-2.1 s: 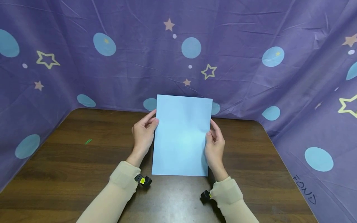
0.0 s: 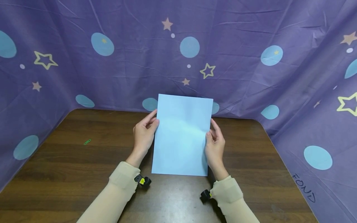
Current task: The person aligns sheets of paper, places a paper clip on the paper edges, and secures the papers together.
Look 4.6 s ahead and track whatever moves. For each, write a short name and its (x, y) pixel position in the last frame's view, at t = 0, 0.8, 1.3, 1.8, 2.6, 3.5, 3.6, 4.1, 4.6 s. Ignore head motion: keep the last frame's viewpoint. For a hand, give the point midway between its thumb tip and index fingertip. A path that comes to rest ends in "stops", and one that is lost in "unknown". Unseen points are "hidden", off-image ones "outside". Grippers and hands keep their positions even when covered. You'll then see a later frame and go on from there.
left hand: (154, 114) (154, 114) (154, 114) (155, 116) (155, 118) (131, 116) (130, 116) (119, 119) (103, 121)

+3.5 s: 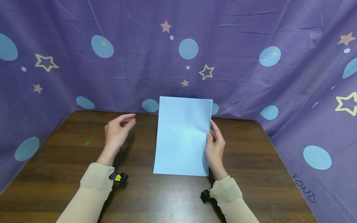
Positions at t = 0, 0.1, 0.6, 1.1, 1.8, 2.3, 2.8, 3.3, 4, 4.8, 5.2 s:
left hand: (131, 117) (130, 118) (119, 120) (103, 122) (83, 131) (78, 136) (78, 139) (80, 143) stops

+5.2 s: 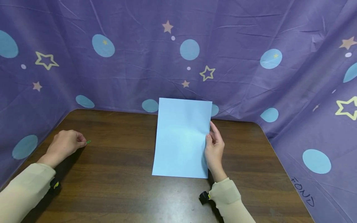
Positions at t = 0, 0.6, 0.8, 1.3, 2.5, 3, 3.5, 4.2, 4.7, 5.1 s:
green paper clip: (88, 142) (88, 142) (88, 143) (88, 143) (87, 140) (90, 136) (91, 130) (103, 124) (118, 121) (126, 119)
left hand: (80, 144) (80, 144) (80, 143) (80, 144) (81, 141) (83, 137) (84, 132) (97, 125) (112, 122) (120, 120)

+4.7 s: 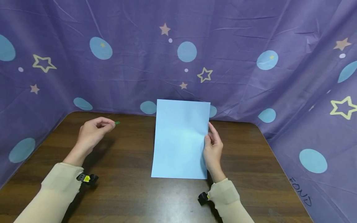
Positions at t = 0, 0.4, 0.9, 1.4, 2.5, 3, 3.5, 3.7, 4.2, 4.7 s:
green paper clip: (117, 123) (124, 121) (134, 120) (140, 119) (149, 117) (151, 115) (152, 114) stops
left hand: (110, 124) (118, 122) (127, 121) (133, 120) (142, 118) (144, 115) (146, 113) stops

